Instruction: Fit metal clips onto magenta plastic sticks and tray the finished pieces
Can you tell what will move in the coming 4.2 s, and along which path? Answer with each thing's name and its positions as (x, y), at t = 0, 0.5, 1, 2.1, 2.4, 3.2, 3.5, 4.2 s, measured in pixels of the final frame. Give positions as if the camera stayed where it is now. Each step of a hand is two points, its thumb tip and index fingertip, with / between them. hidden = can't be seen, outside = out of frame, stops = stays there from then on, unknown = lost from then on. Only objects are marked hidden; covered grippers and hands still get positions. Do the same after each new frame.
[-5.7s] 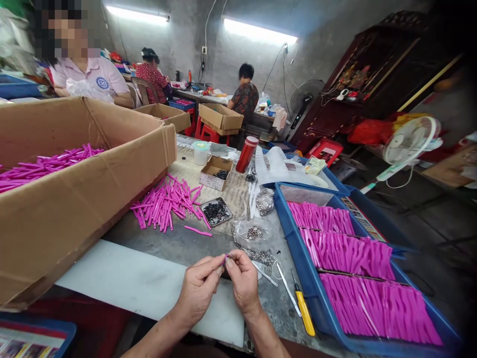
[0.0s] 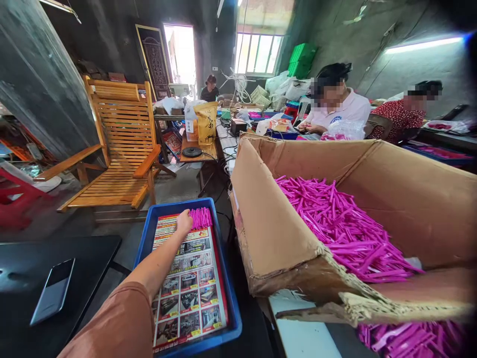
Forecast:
left hand: (193, 212)/(191, 209) (214, 264)/(216, 263) outside outside unknown

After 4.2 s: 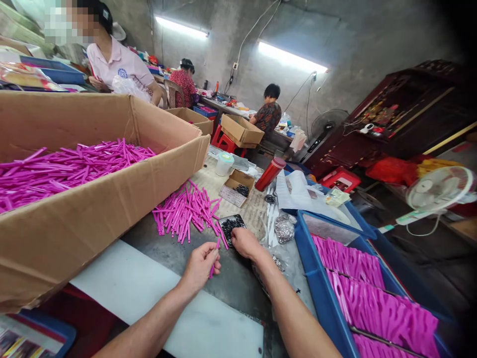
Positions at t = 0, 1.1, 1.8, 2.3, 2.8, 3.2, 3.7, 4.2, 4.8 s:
magenta plastic stick: (215, 257) (215, 251) (216, 254) (220, 259) (225, 264) (223, 260) (221, 252) stops
left hand: (221, 250)/(221, 252) (223, 255)/(226, 252) (221, 255)/(225, 262) (221, 260)/(224, 270) (222, 264)/(227, 271) (223, 262)/(228, 270) (228, 257)/(225, 264) (226, 257)/(227, 266) (227, 257)/(231, 265)
right hand: (235, 238)/(231, 240) (225, 250)/(228, 254) (226, 255)/(224, 257) (230, 257)/(227, 262) (231, 259)/(230, 266) (232, 258)/(232, 264) (234, 254)/(232, 261) (233, 252)/(230, 256) (231, 253)/(228, 255)

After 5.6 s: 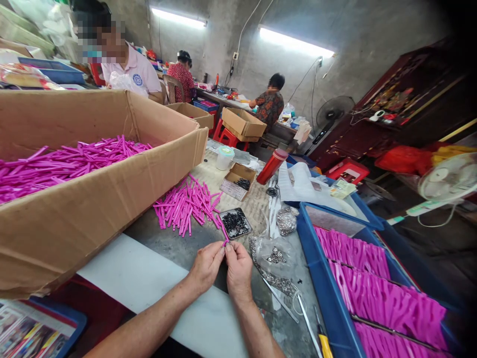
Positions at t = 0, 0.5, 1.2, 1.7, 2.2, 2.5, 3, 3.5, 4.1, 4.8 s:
right hand: (228, 246)/(226, 250) (229, 245)/(226, 248) (231, 244)/(229, 248) (229, 245)/(227, 250) (233, 243)/(228, 248) (237, 245)/(233, 249) (284, 246)/(278, 246) (277, 256)/(272, 259) (281, 251)/(276, 256) (252, 276)/(248, 281)

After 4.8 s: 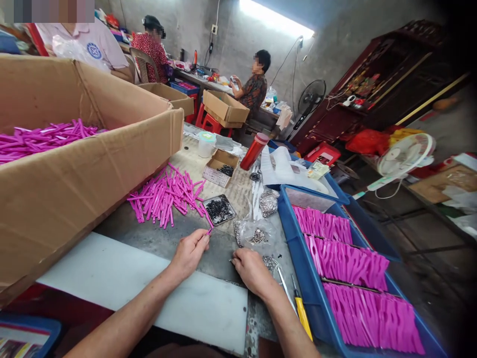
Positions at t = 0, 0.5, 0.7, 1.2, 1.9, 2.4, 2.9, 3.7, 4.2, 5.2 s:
small silver metal clip: (231, 260) hidden hidden hidden (221, 240) (217, 241) (216, 241) (217, 239) (217, 238) hidden
left hand: (208, 237)/(209, 245) (209, 237)/(209, 247) (209, 237)/(212, 243) (209, 240)/(212, 231) (210, 243)/(215, 234) stops
right hand: (235, 259)/(232, 264) (234, 259)/(229, 262) (233, 259)/(230, 262) (235, 256)/(230, 260) (220, 241)/(221, 242) (220, 237)/(219, 241) (220, 236)/(217, 243) (220, 235)/(216, 239) (220, 234)/(219, 245) (218, 236)/(216, 240)

